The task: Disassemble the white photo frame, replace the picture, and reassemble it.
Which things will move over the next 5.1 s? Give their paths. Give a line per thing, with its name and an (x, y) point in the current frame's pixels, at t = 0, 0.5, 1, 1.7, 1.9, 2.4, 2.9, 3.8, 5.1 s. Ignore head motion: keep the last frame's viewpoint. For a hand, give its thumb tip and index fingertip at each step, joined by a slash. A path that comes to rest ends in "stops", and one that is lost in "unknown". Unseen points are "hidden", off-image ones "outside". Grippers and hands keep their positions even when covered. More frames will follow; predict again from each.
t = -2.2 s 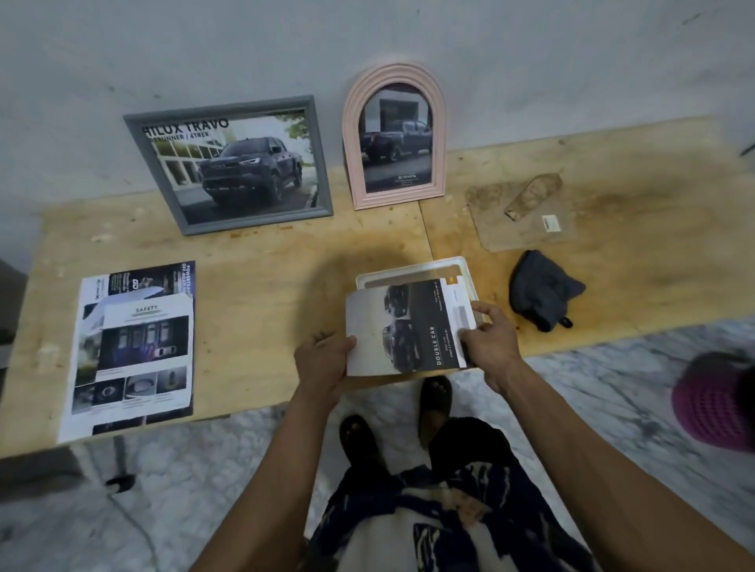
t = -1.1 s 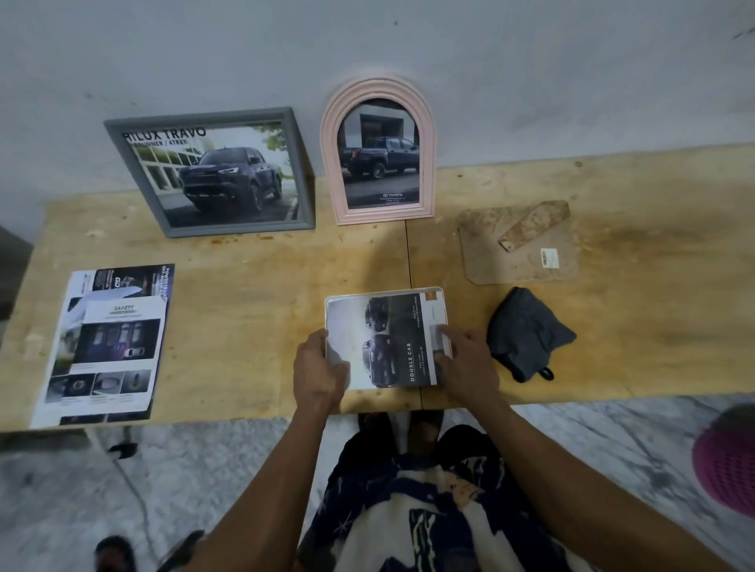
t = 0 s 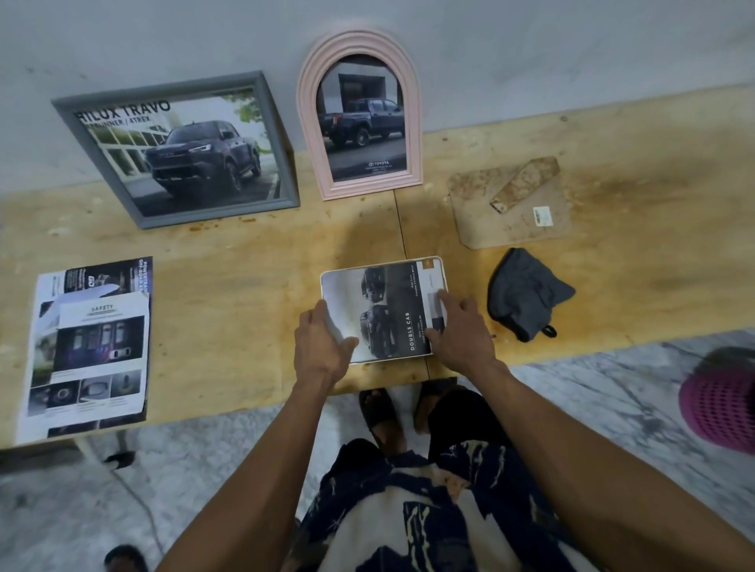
white photo frame: (386, 310) (390, 312) (390, 312) (390, 312) (390, 312) (328, 315) (330, 316) (388, 311) (390, 313)
double-sided truck picture: (386, 310) (384, 319) (362, 324) (362, 324) (362, 324) (362, 324) (362, 324) hidden hidden
brown backing board with stand: (510, 204) (510, 204) (512, 200) (489, 219) (456, 246) (421, 304) (420, 307) (387, 310) (389, 312)
left hand: (356, 338)/(323, 302) (414, 265)/(386, 248) (498, 226)/(470, 217) (463, 247)/(441, 239) (435, 278)/(401, 270) (324, 321)/(317, 324) (331, 331)/(328, 331) (331, 331)/(332, 334) (363, 358)/(345, 289)
right hand: (429, 329)/(441, 293) (520, 245)/(522, 230) (564, 213)/(572, 193) (529, 178)/(543, 202) (484, 210)/(509, 227) (443, 277)/(479, 279) (442, 284)/(477, 282) (406, 291)/(445, 284) (436, 336)/(422, 284)

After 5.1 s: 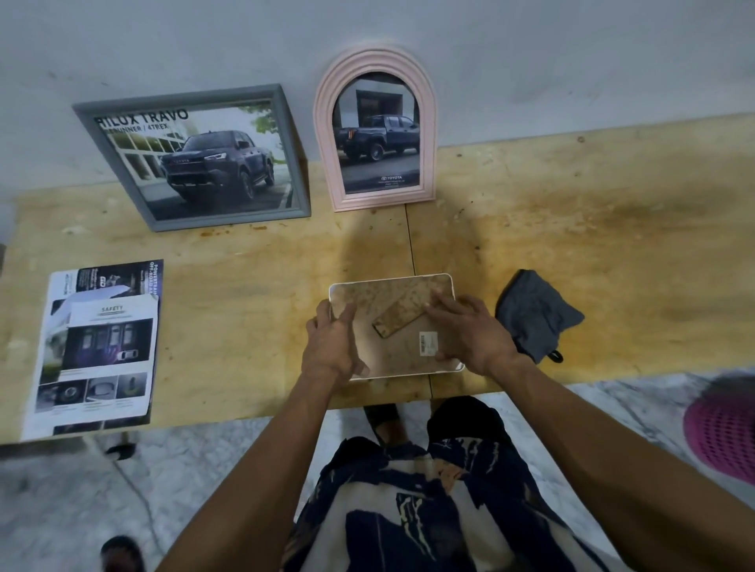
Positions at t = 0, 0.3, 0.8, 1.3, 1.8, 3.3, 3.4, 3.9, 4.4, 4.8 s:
white photo frame: (395, 328) (394, 327) (394, 325) (394, 312) (388, 247) (417, 317) stops
double-sided truck picture: hidden hidden hidden hidden (389, 245) (413, 316) (413, 315) (414, 316) (411, 317) (407, 317)
dark cleaning cloth: (536, 314) (536, 314) (536, 314) (536, 314) (536, 314) (536, 302) (536, 301) (533, 285) (441, 276) (438, 273)
left hand: (367, 374)/(352, 304) (361, 376)/(349, 305) (357, 338)/(340, 334) (337, 326)/(336, 323) (314, 241)/(321, 256) (373, 335)/(374, 312) (373, 335)/(374, 314) (372, 319)/(368, 320) (374, 319)/(361, 298) (372, 318)/(360, 298)
right hand: (441, 356)/(429, 303) (438, 348)/(425, 300) (410, 381)/(418, 306) (419, 361)/(413, 328) (450, 252)/(439, 247) (511, 299)/(543, 283) (500, 303)/(538, 286) (530, 282)/(538, 267) (442, 289)/(451, 265) (436, 294)/(440, 268)

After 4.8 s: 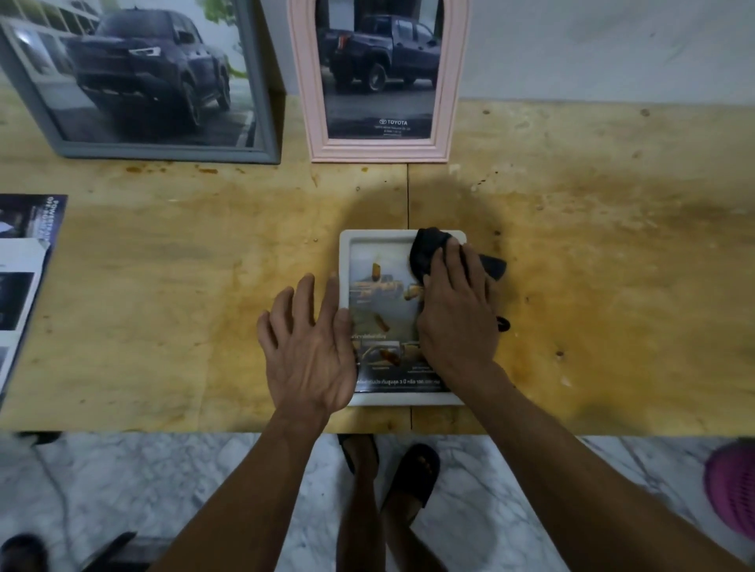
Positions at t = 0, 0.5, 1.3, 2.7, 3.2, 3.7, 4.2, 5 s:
double-sided truck picture: (392, 316) (396, 337) (407, 302) (407, 317) (407, 316) (407, 311) (407, 303) (391, 330)
dark cleaning cloth: (441, 257) (373, 260) (406, 352) (413, 260) (418, 257) (419, 352) (373, 367) (391, 243)
right hand: (434, 288)/(443, 253) (384, 296)/(378, 255) (384, 407)/(367, 377) (435, 265)/(421, 246) (443, 291)/(430, 257) (452, 379)/(443, 361) (391, 368)/(379, 346) (389, 280)/(391, 250)

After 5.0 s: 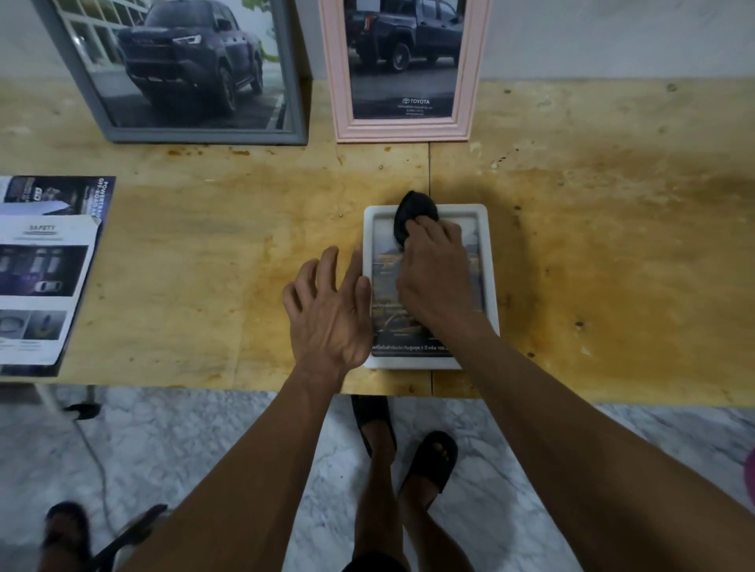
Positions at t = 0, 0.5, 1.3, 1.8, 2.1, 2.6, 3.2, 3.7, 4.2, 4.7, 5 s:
white photo frame: (429, 285) (429, 285) (429, 283) (427, 284) (429, 284) (429, 285) (429, 286) (429, 285) (429, 289) (483, 254) (628, 195)
double-sided truck picture: (413, 298) (442, 273) (429, 283) (428, 280) (429, 284) (429, 285) (429, 286) (429, 285) (429, 289) (483, 254) (628, 195)
dark cleaning cloth: (414, 215) (384, 251) (384, 283) (424, 312) (436, 324) (578, 267) (549, 288) (513, 346) stops
left hand: (360, 278)/(354, 248) (358, 278)/(354, 249) (358, 279)/(354, 248) (364, 276)/(355, 248) (366, 275)/(357, 247) (367, 277)/(358, 248) (365, 275)/(360, 251) (368, 290)/(363, 272) (373, 285)/(373, 269) (383, 248)/(375, 236) (495, 178)/(496, 164)
right hand: (412, 250)/(414, 223) (384, 308)/(381, 275) (378, 338)/(371, 302) (458, 352)/(442, 354) (480, 352)/(470, 361) (612, 307)/(614, 274) (529, 327)/(536, 298) (492, 298)/(482, 295) (498, 304)/(494, 291) (599, 273)/(579, 246) outside

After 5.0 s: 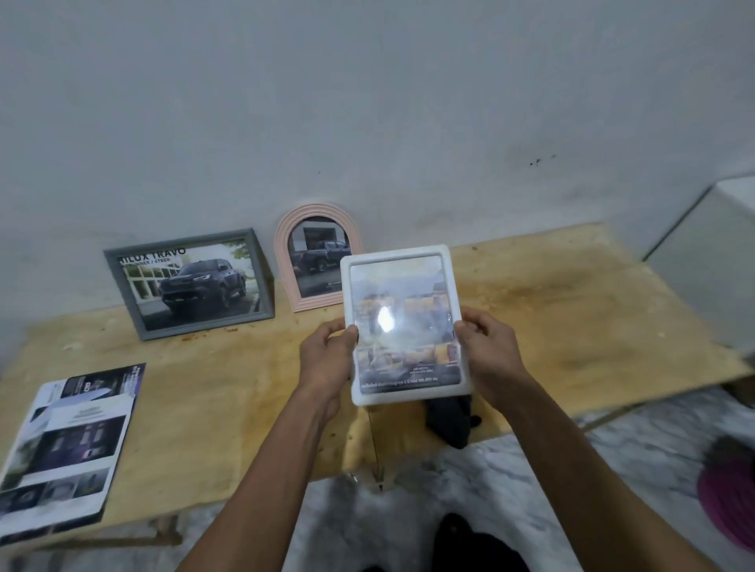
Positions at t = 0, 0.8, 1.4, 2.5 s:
white photo frame: (405, 324) (432, 240) (423, 240) (423, 240)
double-sided truck picture: (405, 324) (432, 240) (423, 241) (423, 240)
left hand: (355, 328)/(355, 322) (402, 247)/(396, 246) (394, 251)/(392, 245) (394, 252)/(382, 247)
right hand: (458, 324)/(452, 312) (468, 238)/(465, 229) (457, 241)/(453, 234) (451, 240)/(455, 229)

